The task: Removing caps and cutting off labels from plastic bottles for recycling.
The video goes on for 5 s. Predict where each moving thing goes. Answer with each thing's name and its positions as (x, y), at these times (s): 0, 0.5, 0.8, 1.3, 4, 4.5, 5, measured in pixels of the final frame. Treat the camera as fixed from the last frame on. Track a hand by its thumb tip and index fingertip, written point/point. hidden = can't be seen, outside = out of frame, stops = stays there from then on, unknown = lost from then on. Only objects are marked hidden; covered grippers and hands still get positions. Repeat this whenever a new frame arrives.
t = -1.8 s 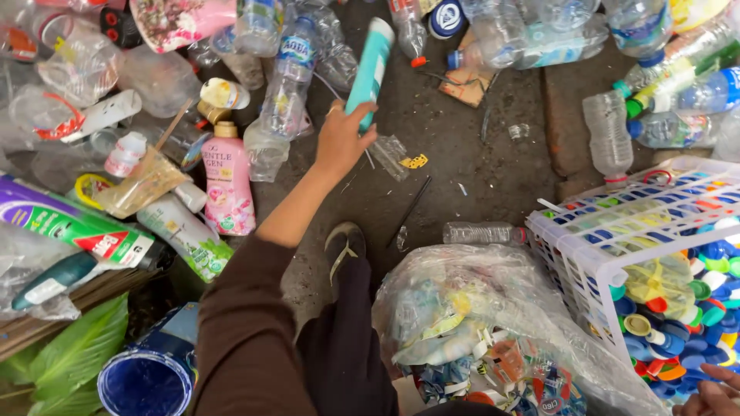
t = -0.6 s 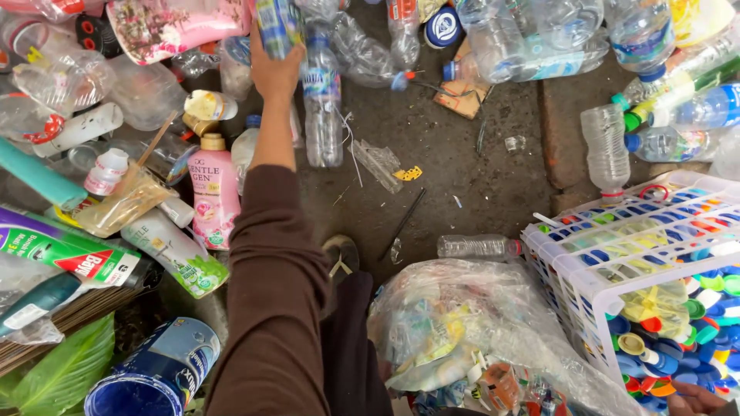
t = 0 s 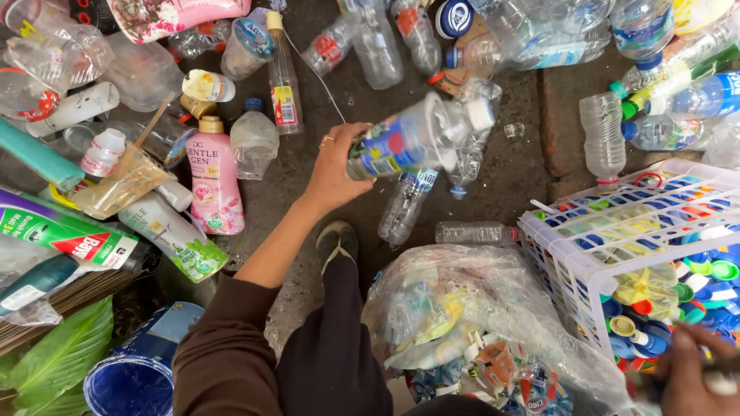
Pocari Sweat bottle with white cap: (422, 136) (445, 206) (524, 168) (544, 116) stops
clear plastic cup with colorful print: (399, 144) (407, 220) (356, 214) hidden hidden hidden hidden
red utility knife: (682, 382) (535, 247) (621, 216) (597, 203) hidden hidden hidden
left hand: (370, 179)/(367, 129) (371, 250)/(372, 206) (332, 234)/(327, 199) outside unknown
right hand: (684, 337)/(684, 329) (493, 220)/(492, 190) (598, 181)/(607, 161) (580, 208)/(602, 168) (705, 262)/(715, 244) (709, 259)/(721, 245) (698, 256)/(715, 244)

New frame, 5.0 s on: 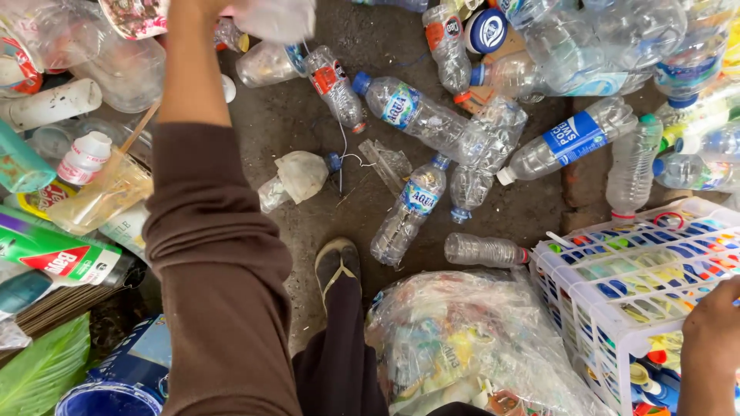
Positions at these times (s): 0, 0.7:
right hand: (717, 298)/(736, 288) (705, 299)/(715, 297)

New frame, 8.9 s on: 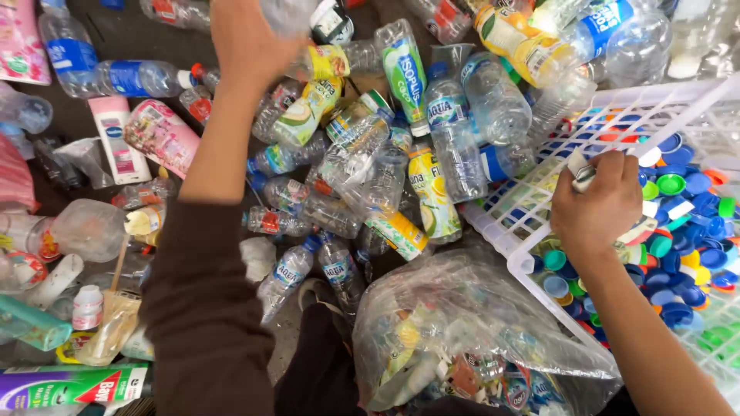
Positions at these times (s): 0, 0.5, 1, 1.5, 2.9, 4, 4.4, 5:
green bottle cap: hidden hidden hidden hidden (520, 49) (520, 49) (520, 49) (502, 79)
red utility knife: (583, 174) (578, 170) (570, 174) (570, 182) (582, 179) (582, 180) (567, 167) (575, 172)
yellow-labeled drink bottle: (523, 44) (523, 44) (526, 45) (528, 46) (407, 76) stops
right hand: (571, 170)/(593, 164) (560, 168)/(584, 157) (557, 177)/(584, 170) (554, 180)/(583, 173) (567, 174)/(592, 162) (573, 158)/(590, 169) (560, 156)/(579, 164) (564, 165)/(587, 159)

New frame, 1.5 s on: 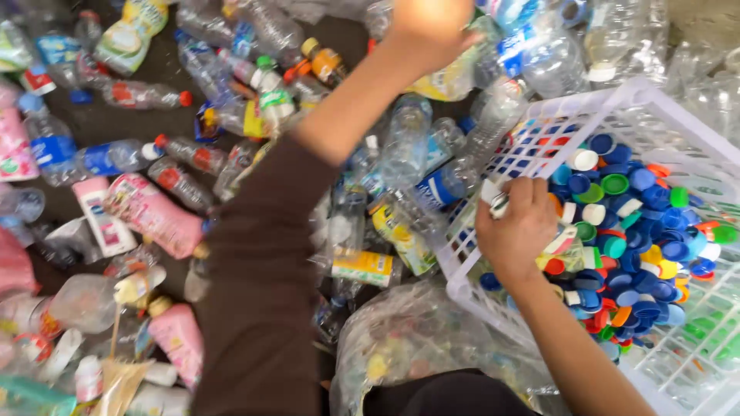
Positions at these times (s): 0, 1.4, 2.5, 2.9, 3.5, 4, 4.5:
green bottle with yellow label: hidden (465, 29) (465, 29) (465, 29) (482, 17) (446, 129) outside
green bottle cap: hidden (447, 81) (447, 81) (447, 81) (428, 113) (409, 145) (399, 377)
red utility knife: (497, 202) (499, 201) (501, 201) (493, 188) (497, 193) (484, 196) (488, 267)
yellow-labeled drink bottle: (449, 79) (354, 116) stops
left hand: (473, 41)/(465, 7) (508, 99)/(501, 48) (483, 131)/(463, 93) (384, 276)/(374, 217) (461, 76)/(460, 71) (424, 149)/(421, 126) (433, 401)/(404, 366)
right hand: (485, 201)/(505, 193) (488, 196)/(503, 185) (492, 181)/(506, 191) (486, 178)/(502, 184) (488, 187)/(504, 180) (477, 190)/(495, 191) (453, 257)/(463, 258)

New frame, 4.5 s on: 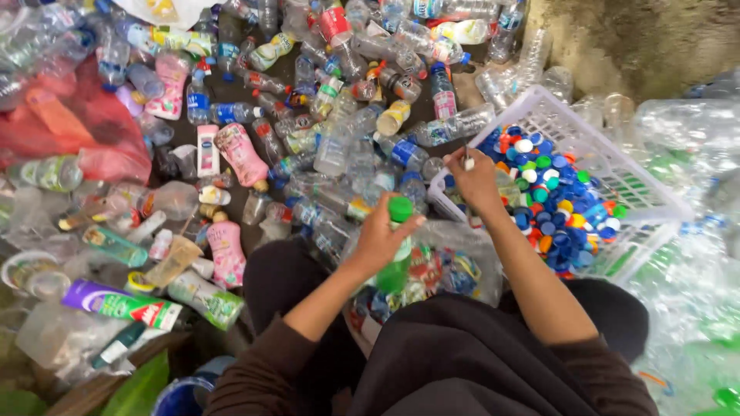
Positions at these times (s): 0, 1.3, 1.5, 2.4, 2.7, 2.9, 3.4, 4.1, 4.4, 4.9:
green bottle with yellow label: (395, 254) (446, 309) (449, 302) (474, 286) (470, 280) (466, 296) (463, 310) (453, 324) (451, 316) (444, 279)
green bottle cap: (400, 209) (500, 242) (497, 237) (537, 220) (516, 225) (525, 225) (518, 233) (533, 273) (521, 256) hidden
red utility knife: (469, 173) (522, 252) (521, 258) (546, 232) (537, 242) (537, 241) (538, 260) (564, 271) (550, 280) (571, 265)
left hand: (422, 220)/(405, 200) (448, 329)/(450, 293) (458, 326)/(443, 267) (433, 329)/(458, 291) (454, 326)/(448, 269) (439, 327)/(466, 298) (441, 303)/(483, 311) (422, 291)/(485, 296) (426, 288)/(480, 290) (445, 291)/(451, 247)
right hand: (446, 162)/(452, 167) (495, 232)/(499, 236) (489, 230)/(500, 244) (538, 209)/(537, 204) (514, 213)/(514, 218) (525, 217)/(528, 212) (522, 232)/(515, 239) (549, 273)/(544, 258) (524, 261)/(511, 252) (597, 223)/(596, 224)

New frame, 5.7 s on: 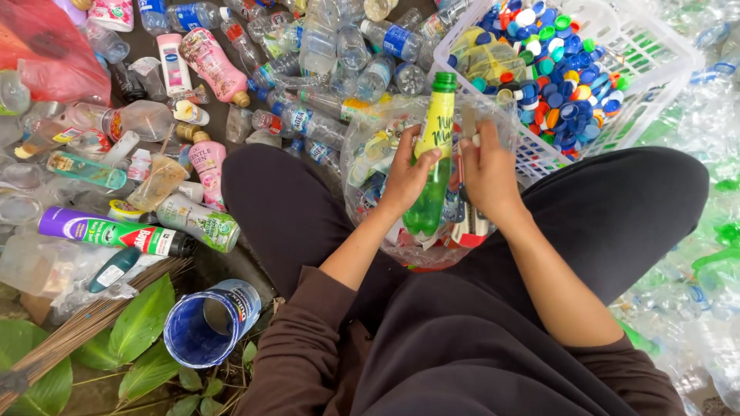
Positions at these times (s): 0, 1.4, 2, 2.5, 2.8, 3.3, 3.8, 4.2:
green bottle with yellow label: (432, 158) (440, 168) (431, 166) (419, 157) (414, 154) (407, 146) (410, 137) (412, 140)
red utility knife: (472, 202) (471, 211) (468, 219) (461, 232) (459, 236) (464, 245) (470, 194) (473, 187)
left hand: (438, 148)/(431, 126) (437, 152)/(437, 132) (428, 148)/(425, 128) (410, 138)/(411, 117) (403, 136)/(403, 116) (389, 129)/(398, 114) (400, 131)/(406, 118) (405, 138)/(407, 119)
right hand: (471, 138)/(470, 125) (475, 140)/(478, 129) (459, 146)/(460, 141) (441, 162)/(444, 152) (435, 170)/(439, 160) (438, 179)/(437, 173) (452, 169)/(449, 136) (437, 172)/(434, 133)

